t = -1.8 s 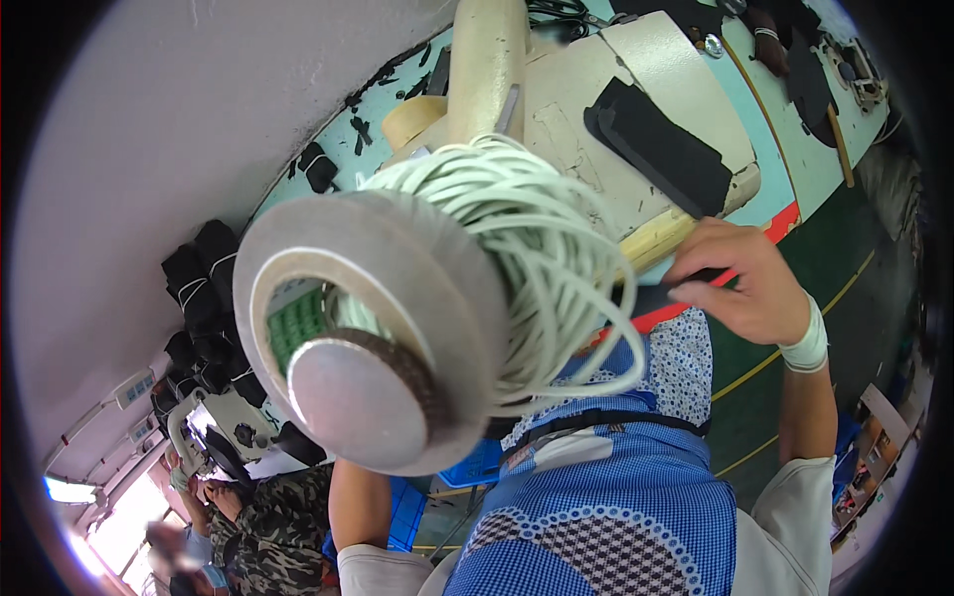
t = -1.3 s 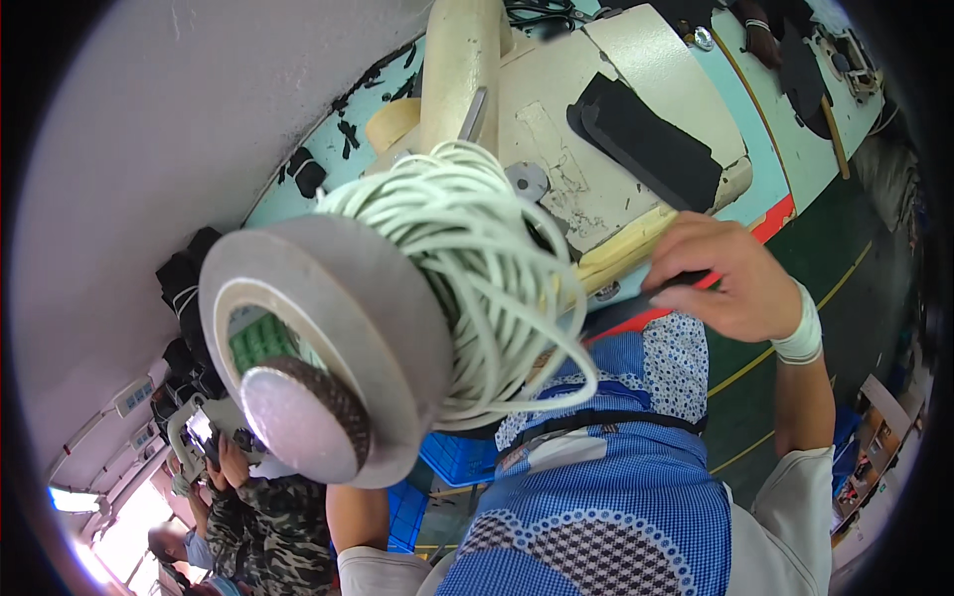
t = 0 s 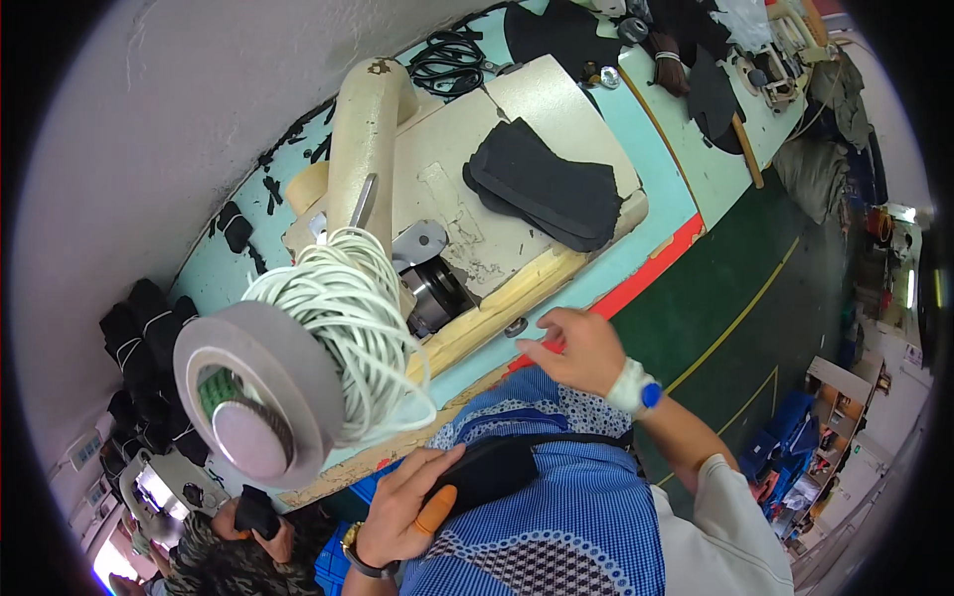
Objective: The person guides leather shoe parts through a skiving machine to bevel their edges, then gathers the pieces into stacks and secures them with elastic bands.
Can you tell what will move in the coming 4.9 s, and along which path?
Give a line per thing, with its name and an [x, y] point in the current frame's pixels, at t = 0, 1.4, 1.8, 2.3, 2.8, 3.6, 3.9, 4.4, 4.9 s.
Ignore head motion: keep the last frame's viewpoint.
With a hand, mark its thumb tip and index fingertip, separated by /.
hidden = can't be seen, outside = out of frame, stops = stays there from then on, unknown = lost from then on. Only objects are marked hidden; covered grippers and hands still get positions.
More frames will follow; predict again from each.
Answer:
thin stack of black leather pieces: [484, 472] [390, 457] [430, 440] [428, 419] [425, 419] [410, 458] [432, 442] [420, 432] [483, 469]
black leather piece: hidden hidden hidden hidden hidden [560, 328] [552, 178] hidden hidden
black leather piece: hidden hidden hidden hidden hidden hidden hidden [456, 348] [542, 164]
left hand: [452, 484]/[459, 448] [356, 387]/[359, 401] [387, 362]/[391, 374] [394, 355]/[395, 351] [383, 355]/[389, 368] [355, 380]/[354, 374] [405, 362]/[400, 372] [398, 358]/[392, 381] [453, 460]/[454, 447]
right hand: [531, 336]/[544, 318] [511, 335]/[513, 328] [519, 319]/[504, 294] [460, 324]/[441, 273] [477, 319]/[465, 276] [587, 330]/[578, 318] [505, 323]/[487, 303] [487, 330]/[475, 314] [546, 228]/[566, 201]

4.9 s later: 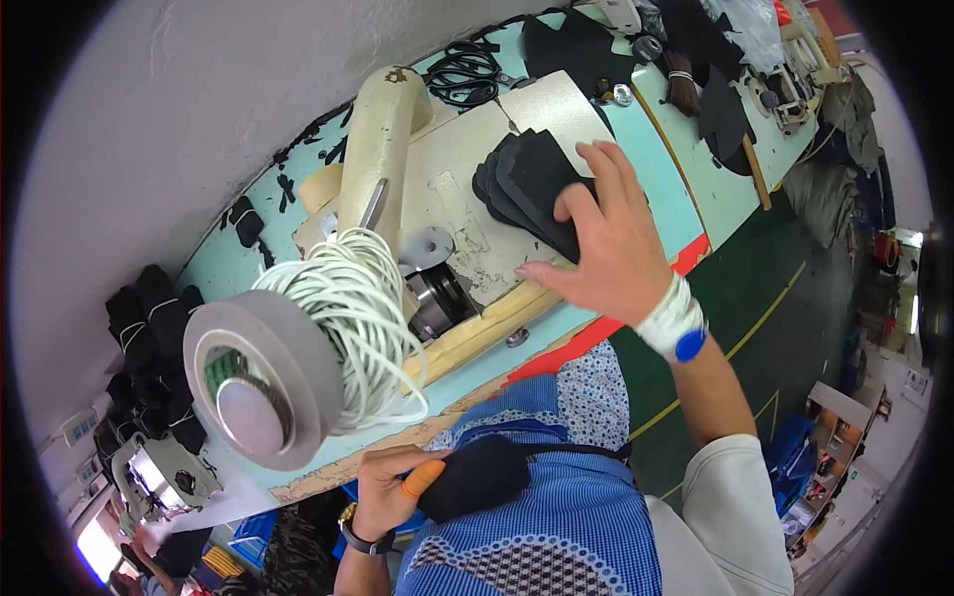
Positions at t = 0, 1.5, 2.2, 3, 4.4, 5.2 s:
thin stack of black leather pieces: [475, 477] hidden [484, 474] [418, 415] hidden hidden
black leather piece: hidden [538, 320] [556, 179] hidden hidden hidden
black leather piece: hidden hidden hidden hidden [521, 352] [569, 179]
left hand: [446, 466]/[448, 453] [367, 395]/[362, 383] [460, 468]/[465, 445] [378, 374]/[375, 378] [355, 377]/[357, 368] [469, 428]/[465, 431]
right hand: [548, 242]/[568, 216] [529, 333]/[521, 311] [542, 249]/[552, 226] [465, 327]/[446, 281] [567, 353]/[554, 329] [562, 256]/[547, 229]

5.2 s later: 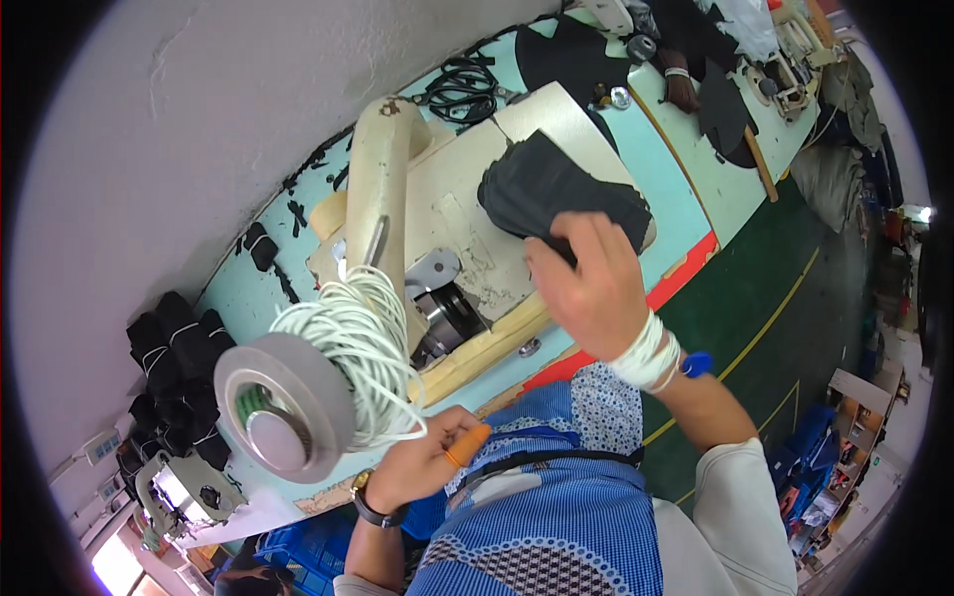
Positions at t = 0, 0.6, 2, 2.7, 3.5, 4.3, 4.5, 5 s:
thick stack of black leather pieces: [559, 197] [548, 206] [588, 348] [458, 504] [442, 425] [458, 420] [451, 414] [462, 412]
left hand: [484, 436]/[480, 439] [498, 446]/[495, 440] [601, 399]/[588, 322] [417, 540]/[442, 452] [403, 394]/[414, 387] [401, 386]/[411, 385] [390, 392]/[399, 379] [383, 377]/[398, 380]
right hand: [567, 266]/[551, 240] [571, 222]/[595, 154] [632, 432]/[663, 297] [489, 493]/[462, 487] [488, 432]/[476, 409] [499, 424]/[487, 402] [493, 428]/[483, 407] [501, 420]/[489, 398]

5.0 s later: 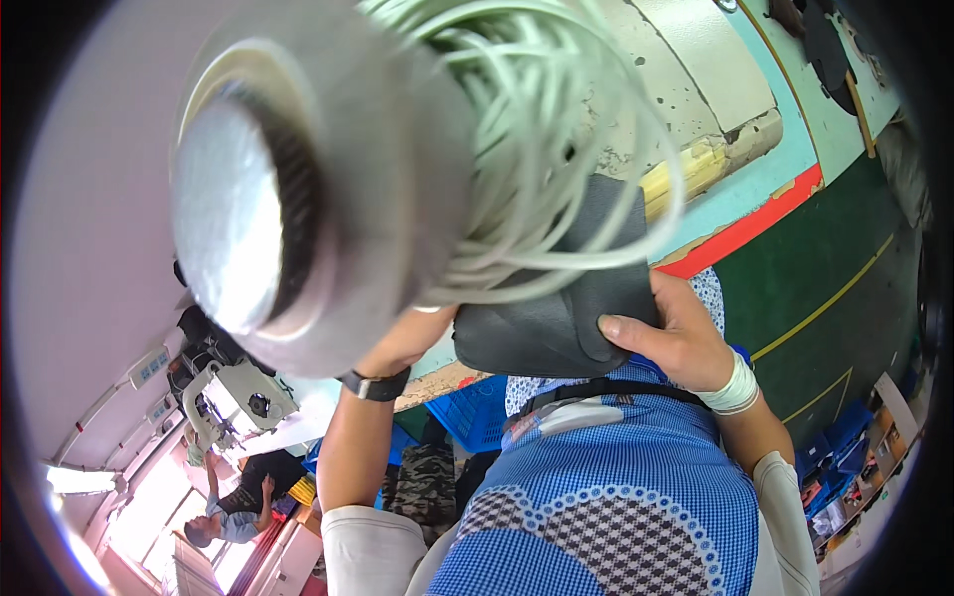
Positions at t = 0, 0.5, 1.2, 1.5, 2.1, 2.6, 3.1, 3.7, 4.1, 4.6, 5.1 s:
thick stack of black leather pieces: [558, 310] [559, 309] [565, 319] [554, 314] [575, 317] [573, 290] [581, 292] [592, 287] [596, 278] [596, 276] [610, 273]
left hand: [463, 263]/[480, 270] [446, 254]/[456, 261] [458, 276]/[457, 281] [454, 277]/[456, 288] [486, 276]/[491, 287] [491, 273]/[499, 271] [456, 295]/[477, 281] [491, 265]/[505, 273] [493, 275]/[503, 281] stops
right hand: [609, 321]/[593, 294] [606, 320]/[588, 290] [612, 324]/[593, 292] [601, 322]/[585, 288] [617, 322]/[602, 288] [611, 321]/[594, 288] [605, 323]/[590, 286] [620, 321]/[603, 290] [620, 317]/[605, 276] [616, 311]/[613, 248] [626, 313]/[632, 249]

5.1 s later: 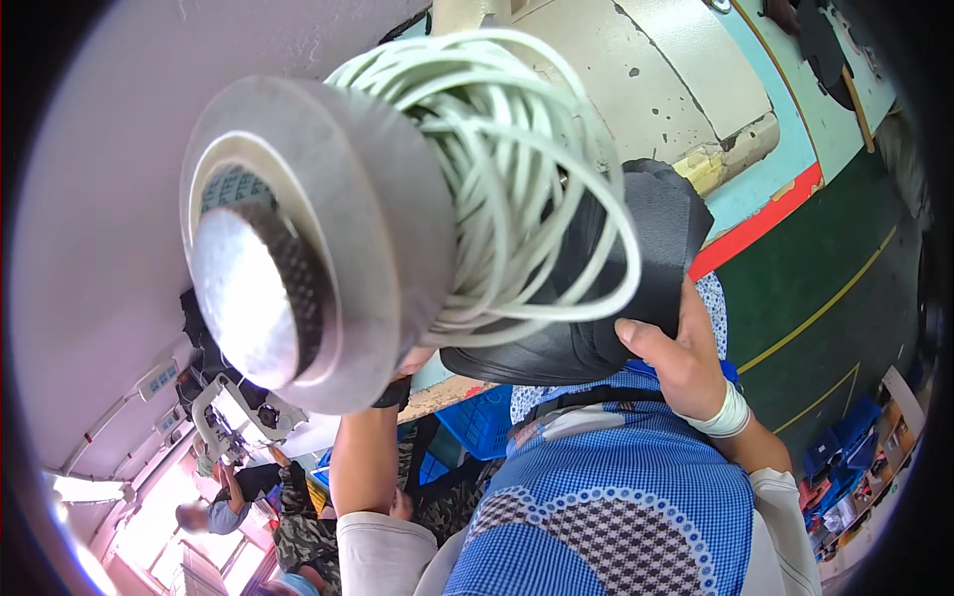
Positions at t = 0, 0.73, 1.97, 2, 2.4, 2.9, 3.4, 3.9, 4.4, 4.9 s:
thick stack of black leather pieces: [611, 283] [616, 284] [628, 270] [628, 268] [630, 266] [649, 261] [697, 338] [666, 347] [557, 447] [589, 430]
banded bundle of black leather pieces: hidden hidden hidden hidden hidden [371, 375] [371, 375] [371, 375] [319, 308] [295, 336]
left hand: [492, 285]/[504, 287] [490, 281]/[502, 296] [469, 292]/[473, 272] [474, 293]/[478, 272] [478, 282]/[499, 290] [534, 272]/[549, 283] [718, 409]/[665, 248] [563, 408]/[477, 339] [354, 295]/[317, 315] [580, 444]/[575, 396]
right hand: [626, 323]/[632, 258] [632, 326]/[636, 258] [640, 320]/[643, 256] [639, 321]/[642, 256] [641, 326]/[643, 264] [659, 330]/[654, 266] [629, 393]/[594, 338] [656, 382]/[626, 349] [615, 455]/[568, 429] [585, 390]/[565, 374]

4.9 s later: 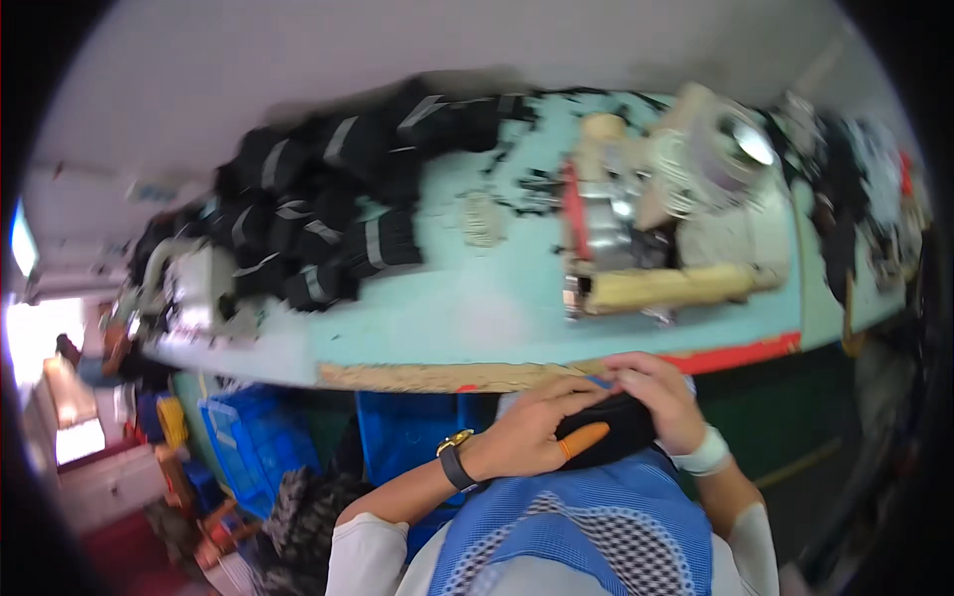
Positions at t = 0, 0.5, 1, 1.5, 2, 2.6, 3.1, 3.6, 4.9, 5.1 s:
thick stack of black leather pieces: [611, 426] [588, 348] [614, 353] [641, 358] [618, 385] hidden hidden [572, 348] [641, 357] [649, 405]
left hand: [600, 435]/[612, 391] [578, 304]/[581, 305] [535, 292]/[534, 289] [607, 329]/[590, 347] [593, 388]/[596, 366] [515, 282]/[522, 269] [522, 301]/[518, 291] [520, 312]/[510, 305] [640, 340]/[608, 344] [631, 396]/[623, 378]
right hand: [626, 386]/[606, 375] [674, 342]/[663, 329] [688, 263]/[689, 239] [692, 330]/[656, 323] [640, 386]/[640, 337] [692, 272]/[692, 252] [734, 257]/[737, 246] [751, 247]/[757, 244] [706, 318]/[713, 294] [682, 368]/[655, 364]

